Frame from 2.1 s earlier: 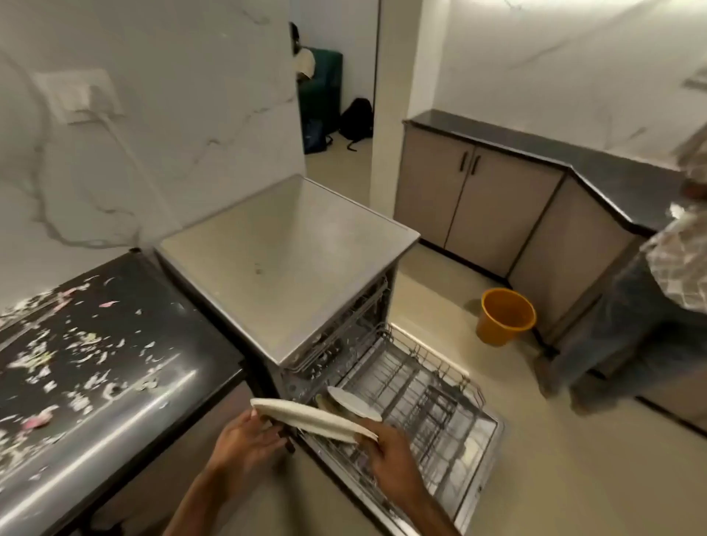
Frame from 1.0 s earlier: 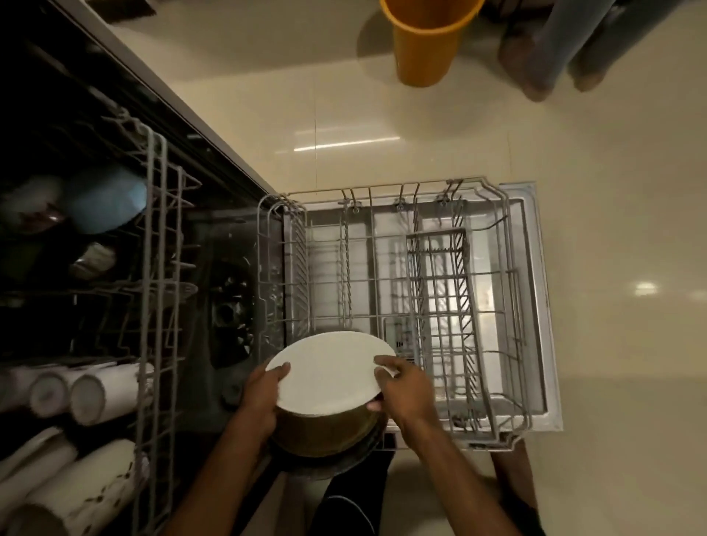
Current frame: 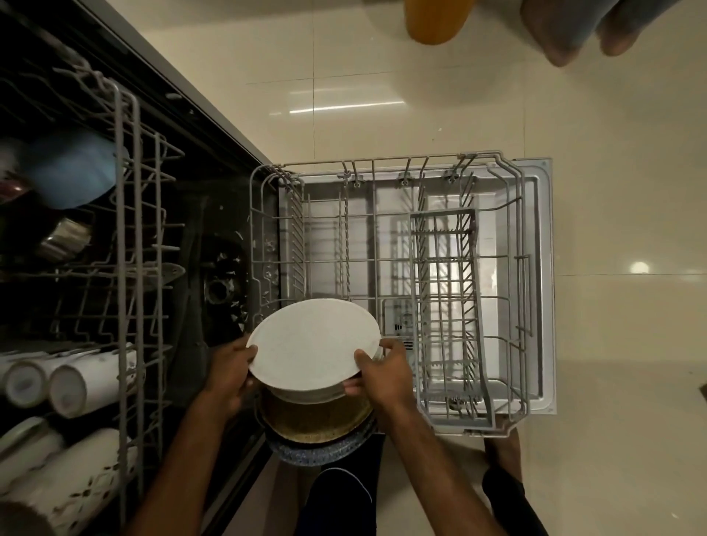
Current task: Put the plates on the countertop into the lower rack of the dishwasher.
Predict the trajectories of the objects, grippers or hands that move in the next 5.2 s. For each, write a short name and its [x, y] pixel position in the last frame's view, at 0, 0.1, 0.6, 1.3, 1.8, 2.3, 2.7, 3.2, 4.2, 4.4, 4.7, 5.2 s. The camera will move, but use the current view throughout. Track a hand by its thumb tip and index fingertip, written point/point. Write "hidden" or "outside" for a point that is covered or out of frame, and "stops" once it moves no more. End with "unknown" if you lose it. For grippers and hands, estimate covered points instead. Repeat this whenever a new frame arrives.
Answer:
plain white plate: [314, 344] [313, 350] [329, 340] [324, 342] [323, 338] [322, 338] [317, 336] stops
left hand: [253, 352]/[262, 339] [250, 357]/[260, 347] [273, 335]/[280, 329] [267, 357]/[273, 356] [269, 336]/[273, 337] [267, 341]/[272, 340] [273, 345]/[273, 340] [297, 422]/[284, 399] unknown
right hand: [360, 353]/[379, 342] [356, 357]/[375, 344] [370, 356]/[384, 346] [372, 343]/[374, 347] [374, 354]/[375, 355] [371, 355]/[375, 354] [366, 358]/[377, 350] [367, 426]/[368, 416] unknown

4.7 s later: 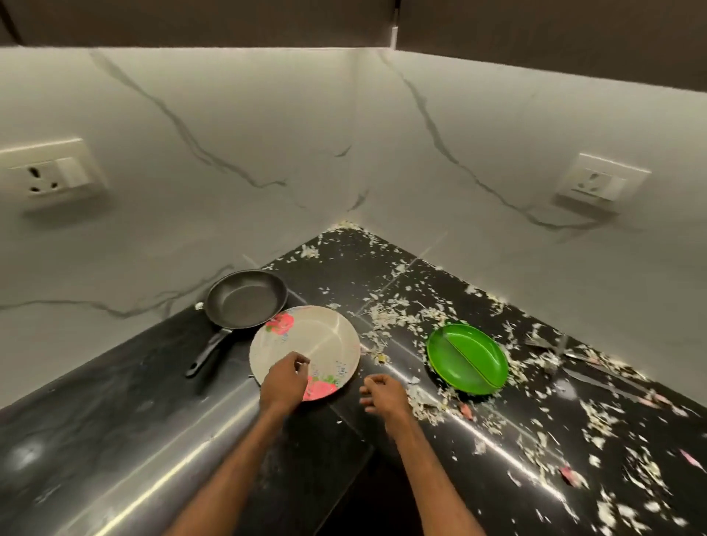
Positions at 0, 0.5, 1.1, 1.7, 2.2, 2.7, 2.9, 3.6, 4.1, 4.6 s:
white plate with pink flowers: [305, 351] [315, 361] [403, 332] outside outside hidden hidden hidden outside outside
left hand: [303, 366]/[308, 363] [314, 403]/[321, 398] [361, 355]/[347, 342] [553, 518]/[562, 528] outside unknown
right hand: [368, 381]/[366, 381] [354, 372]/[357, 364] [438, 376]/[446, 360] outside unknown

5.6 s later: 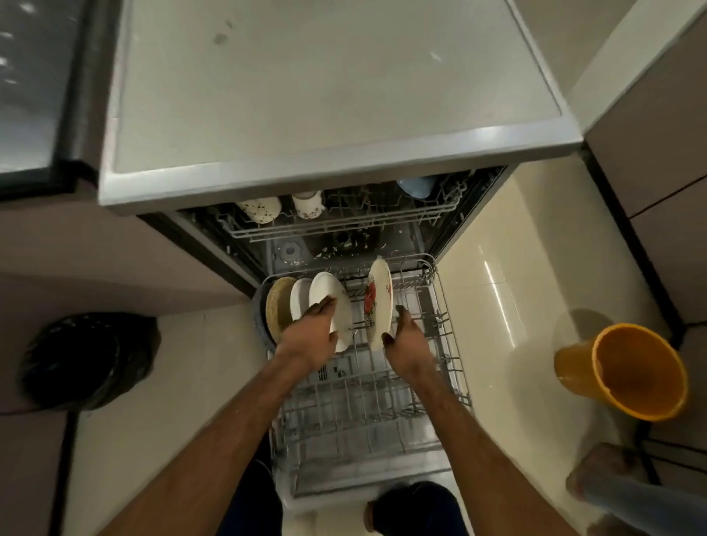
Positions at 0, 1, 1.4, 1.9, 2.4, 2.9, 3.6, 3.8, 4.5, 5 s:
green divided plate: outside outside outside outside outside outside outside outside outside [171, 478]
left hand: [337, 328]/[333, 290] outside outside outside outside outside outside outside outside [163, 398]/[181, 374]
right hand: [385, 338]/[399, 308] outside outside outside outside outside outside outside outside [207, 533]/[254, 482]

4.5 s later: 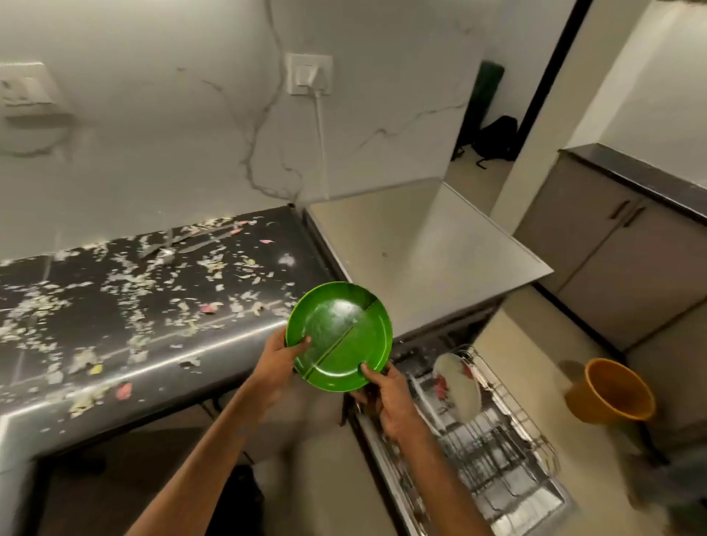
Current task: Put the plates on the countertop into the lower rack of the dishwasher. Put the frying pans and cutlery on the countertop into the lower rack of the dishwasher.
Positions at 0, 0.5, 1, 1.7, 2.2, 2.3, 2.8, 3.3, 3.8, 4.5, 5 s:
green divided plate: [339, 336] [524, 433] [578, 411] [499, 363] [483, 366] [482, 365] [470, 363] [478, 372] [478, 372] [478, 372] hidden
left hand: [315, 345]/[320, 335] [492, 407]/[486, 398] [530, 324]/[540, 294] [521, 303]/[531, 277] [524, 305]/[529, 277] [524, 304]/[529, 277] [523, 304]/[528, 277] [523, 305]/[529, 278] [523, 312]/[530, 281] [478, 332]/[455, 305] [287, 506]/[248, 489]
right hand: [367, 372]/[368, 359] [549, 445]/[544, 430] [597, 442]/[592, 418] [500, 369]/[498, 362] [486, 376]/[484, 362] [485, 375]/[483, 362] [471, 379]/[471, 368] [491, 386]/[492, 376] [522, 380]/[522, 370] [499, 323]/[496, 321] [327, 426]/[321, 423]

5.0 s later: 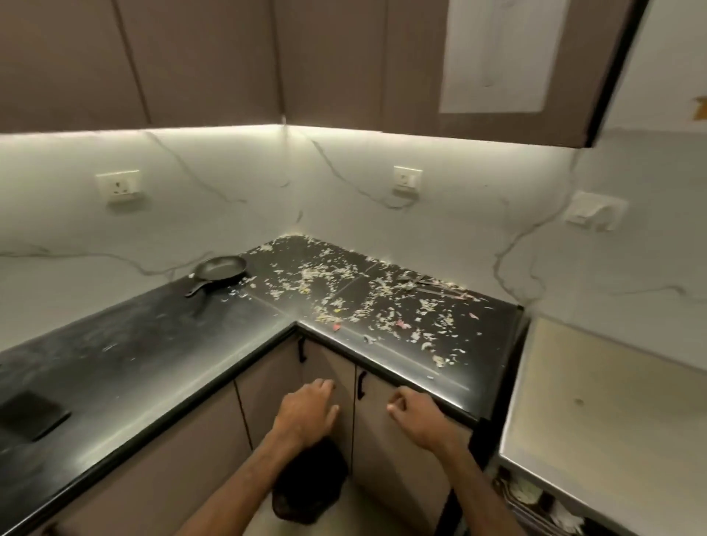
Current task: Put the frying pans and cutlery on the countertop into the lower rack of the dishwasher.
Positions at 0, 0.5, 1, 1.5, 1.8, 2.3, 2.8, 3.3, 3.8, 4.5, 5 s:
teal frying pan with black handle: [220, 269] [220, 269] [220, 269] [220, 269] [220, 269] [209, 278] [188, 276] [294, 316] [389, 470] outside outside
left hand: [333, 403]/[329, 381] [194, 357]/[196, 349] [173, 313]/[168, 312] [177, 315]/[172, 312] [176, 328]/[171, 322] [164, 317]/[167, 321] [193, 296]/[192, 299] [244, 328]/[232, 330] [302, 457]/[310, 446] outside outside
right hand: [383, 405]/[384, 405] [229, 354]/[231, 354] [208, 313]/[209, 316] [205, 292]/[208, 300] [199, 286]/[201, 298] [189, 306]/[188, 306] [177, 325]/[178, 313] [296, 319]/[320, 310] [376, 502]/[433, 477] outside outside

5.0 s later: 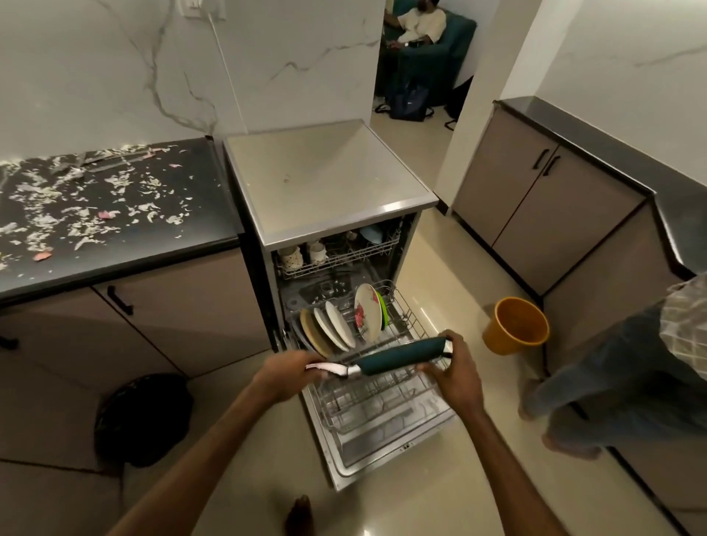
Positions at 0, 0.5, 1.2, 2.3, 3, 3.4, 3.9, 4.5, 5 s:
teal frying pan with black handle: [402, 355] [419, 350] [403, 377] [396, 344] [408, 372] [400, 381] [394, 388] [400, 381] [395, 389]
left hand: [327, 367]/[328, 361] [352, 365]/[351, 359] [346, 401]/[347, 398] [392, 374]/[377, 357] [385, 388]/[385, 383] [369, 397]/[371, 396] [355, 418]/[362, 401] [359, 411]/[359, 401] [361, 420]/[358, 404]
right hand: [417, 363]/[441, 332] [440, 357]/[447, 338] [420, 375]/[419, 364] [394, 356]/[373, 350] [421, 373]/[417, 364] [415, 377]/[409, 369] [409, 383]/[402, 374] [413, 374]/[408, 370] [406, 382]/[398, 381]

